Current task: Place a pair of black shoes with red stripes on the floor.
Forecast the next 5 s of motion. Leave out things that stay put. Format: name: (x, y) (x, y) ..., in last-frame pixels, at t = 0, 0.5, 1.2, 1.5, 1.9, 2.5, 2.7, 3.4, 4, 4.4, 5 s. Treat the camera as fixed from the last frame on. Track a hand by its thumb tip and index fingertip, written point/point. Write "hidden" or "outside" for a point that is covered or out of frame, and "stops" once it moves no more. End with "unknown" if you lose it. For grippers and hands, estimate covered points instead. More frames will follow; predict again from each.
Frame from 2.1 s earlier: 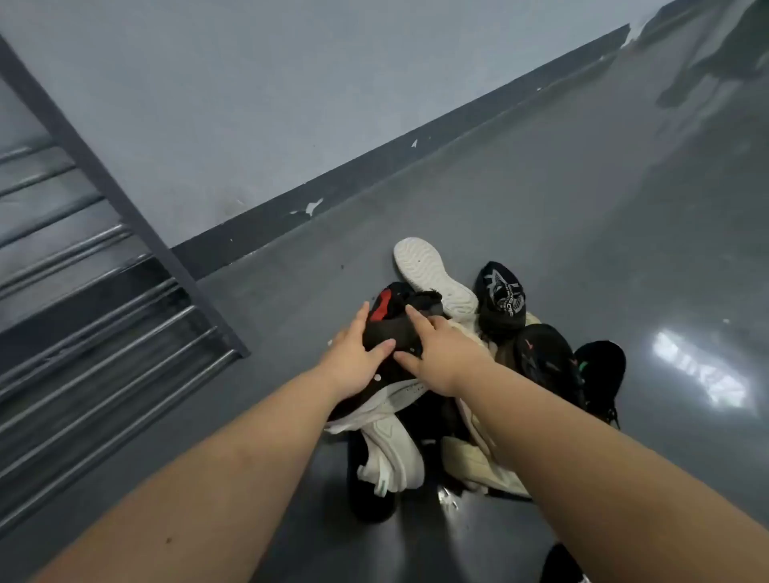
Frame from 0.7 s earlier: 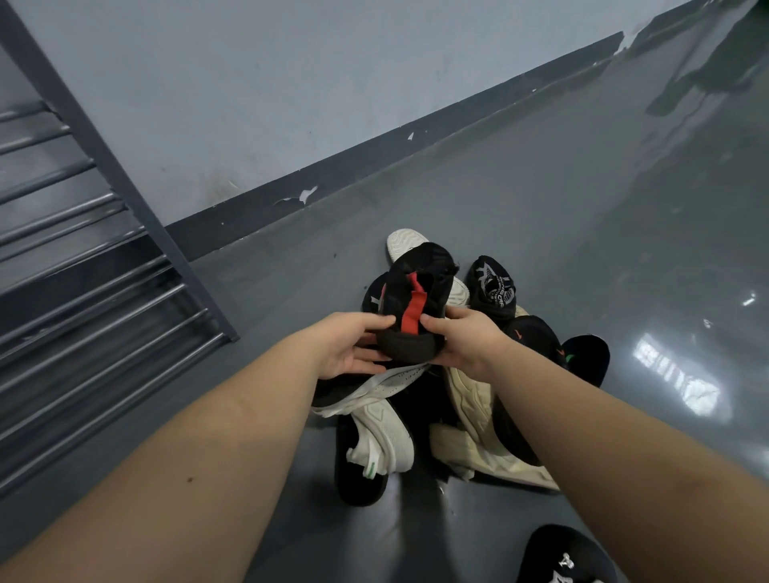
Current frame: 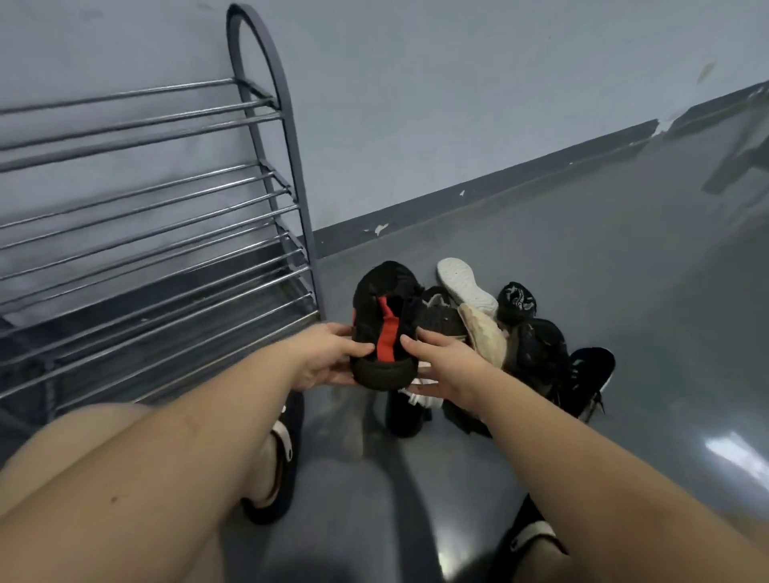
black shoe with red heel stripe: (386, 325) (348, 411) (325, 436) (325, 446) (330, 447) (331, 459) stops
black shoe with orange marks: (540, 355) (540, 355) (540, 355) (540, 355) (540, 355) (540, 355) (540, 355) (530, 357) (433, 344) (324, 387) (287, 411)
left hand: (375, 351)/(378, 334) (331, 446)/(328, 422) (304, 455)/(305, 440) (298, 479)/(305, 462) (313, 475)/(319, 472) (376, 366)/(361, 361) (412, 362)/(406, 358) (522, 369)/(508, 366) (418, 373)/(419, 375) (310, 427)/(313, 422) (273, 444)/(273, 439)
right hand: (398, 340)/(398, 331) (363, 440)/(368, 416) (331, 459)/(335, 444) (331, 471)/(326, 460) (341, 468)/(350, 470) (405, 358)/(426, 350) (454, 350)/(471, 337) (533, 364)/(534, 374) (432, 370)/(445, 363) (323, 415)/(333, 401) (288, 426)/(298, 418)

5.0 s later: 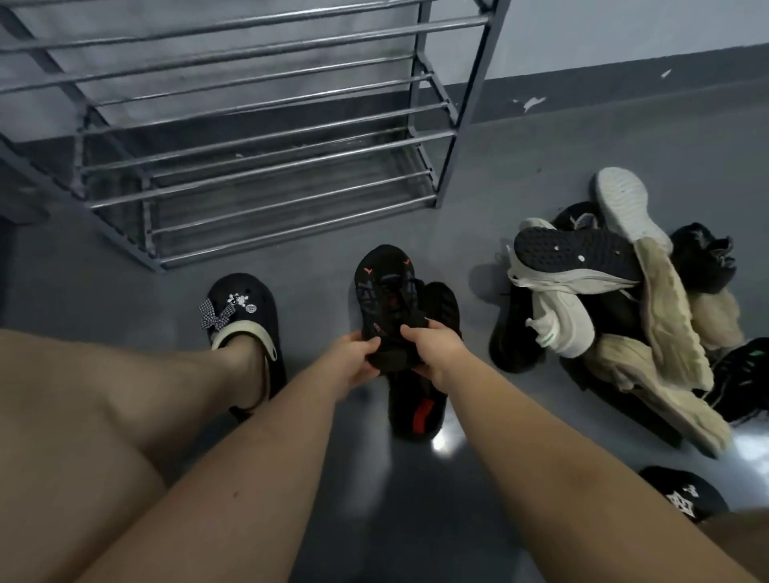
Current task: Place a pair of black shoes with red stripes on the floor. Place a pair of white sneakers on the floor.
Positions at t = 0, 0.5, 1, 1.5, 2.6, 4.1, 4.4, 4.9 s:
black shoe with orange marks: (388, 305) (361, 319) (357, 317) (346, 309) stops
white sneaker with green heel tab: (577, 260) (577, 260) (577, 260) (577, 260) (610, 247) (480, 365) (482, 394) (499, 424)
left hand: (380, 342)/(376, 335) (344, 361)/(343, 344) (365, 346)/(355, 338) (491, 307)/(478, 295) (568, 261)/(557, 230) (457, 400)/(451, 373) (465, 415)/(465, 402) (490, 457)/(486, 453)
right hand: (400, 329)/(407, 320) (374, 350)/(370, 340) (387, 334)/(397, 322) (523, 292)/(538, 279) (609, 219)/(570, 255) (487, 416)/(488, 383) (491, 432)/(484, 408) (515, 471)/(503, 445)

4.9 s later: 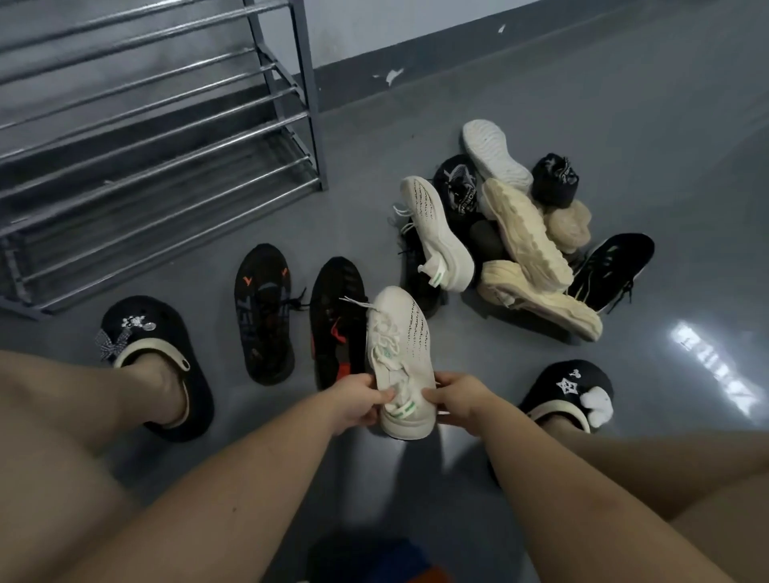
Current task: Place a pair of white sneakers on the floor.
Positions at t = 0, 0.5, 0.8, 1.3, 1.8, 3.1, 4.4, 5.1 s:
white sneaker with green heel tab: (401, 362) (386, 362) (360, 352) (336, 333) (364, 311) (369, 318) stops
white sneaker with green heel tab: (436, 234) (436, 234) (436, 234) (436, 234) (436, 234) (436, 227) (384, 256) (289, 307)
left hand: (399, 392)/(399, 391) (380, 387)/(384, 385) (348, 378)/(356, 376) (325, 362)/(334, 357) (358, 341)/(362, 334) (413, 278)/(406, 271) (349, 265)/(354, 277) (284, 336)/(289, 335)
right hand: (424, 397)/(415, 381) (411, 393)/(398, 382) (389, 382)/(373, 376) (362, 360)/(353, 348) (388, 343)/(384, 327) (457, 270)/(473, 257) (408, 276)/(408, 287) (343, 315)/(349, 326)

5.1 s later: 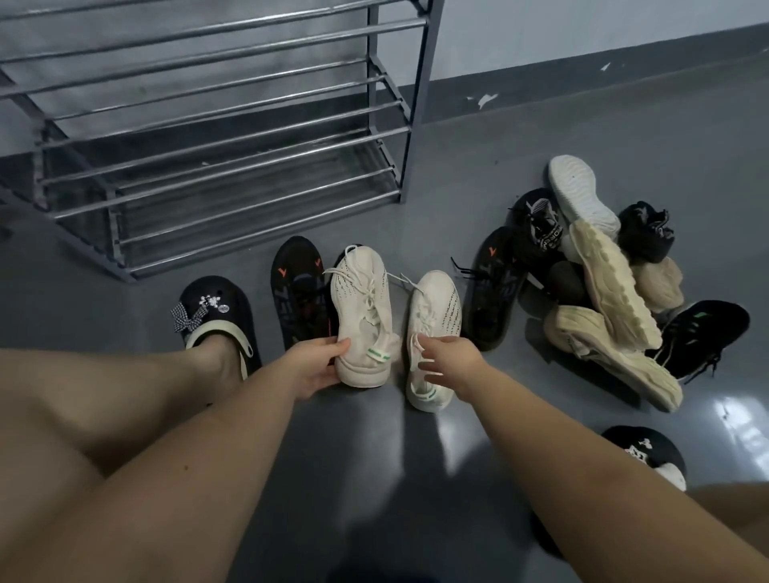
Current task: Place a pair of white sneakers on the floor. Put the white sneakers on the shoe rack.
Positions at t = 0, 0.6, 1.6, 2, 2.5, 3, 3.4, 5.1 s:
white sneaker with green heel tab: (434, 333) (433, 337) (425, 334) (421, 330) (433, 308) (398, 151) outside outside
white sneaker with green heel tab: (362, 316) (368, 324) (367, 323) (368, 322) (348, 289) (229, 130) outside outside
left hand: (353, 344)/(355, 343) (356, 359)/(354, 351) (355, 360)/(355, 351) (353, 357)/(354, 349) (335, 322)/(341, 321) (199, 180)/(216, 191) outside outside
right hand: (415, 334)/(417, 346) (450, 362)/(451, 363) (416, 371)/(416, 375) (416, 364)/(421, 365) (453, 325)/(449, 328) (441, 146)/(429, 176) outside outside

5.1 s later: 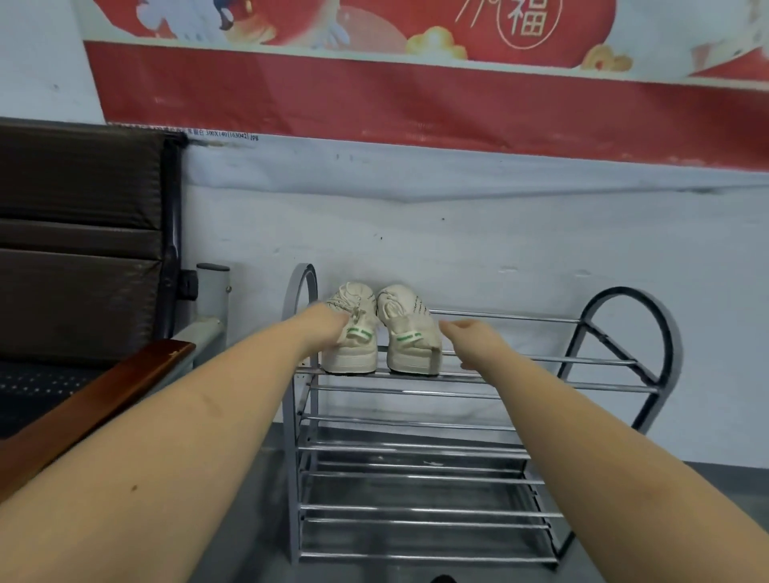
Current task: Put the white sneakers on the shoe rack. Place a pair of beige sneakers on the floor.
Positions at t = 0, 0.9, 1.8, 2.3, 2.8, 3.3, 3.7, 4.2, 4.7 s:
white sneaker with green heel tab: (351, 328) (417, 389) hidden hidden hidden hidden hidden hidden hidden
left hand: (345, 314)/(334, 325) outside outside outside outside outside outside outside outside
right hand: (441, 320)/(442, 335) outside outside outside outside outside outside outside outside

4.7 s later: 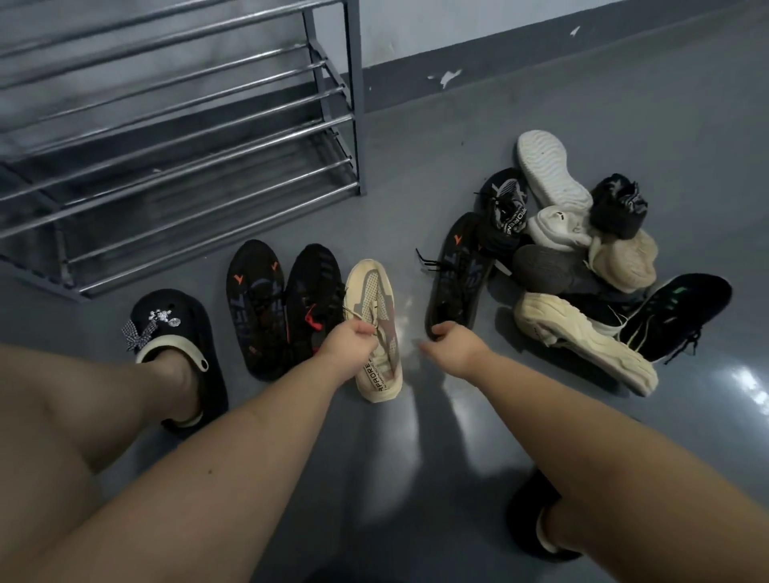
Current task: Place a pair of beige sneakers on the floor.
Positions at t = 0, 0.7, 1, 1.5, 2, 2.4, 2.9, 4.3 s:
beige sneaker with round black logo: (624, 260) (624, 260) (624, 260) (625, 256) (609, 258) (499, 272) (460, 297) (408, 321)
left hand: (371, 338)/(375, 330) (517, 280)/(516, 263) (581, 271)/(577, 252) (627, 261)/(602, 252) (605, 241)/(608, 242) (487, 282)/(486, 283) (452, 381)/(422, 319) (382, 355)/(391, 352)
right hand: (419, 342)/(436, 326) (583, 287)/(601, 275) (639, 289)/(657, 278) (645, 279)/(642, 277) (639, 248)/(642, 257) (520, 282)/(515, 276) (438, 312)/(450, 324) (433, 332)/(421, 342)

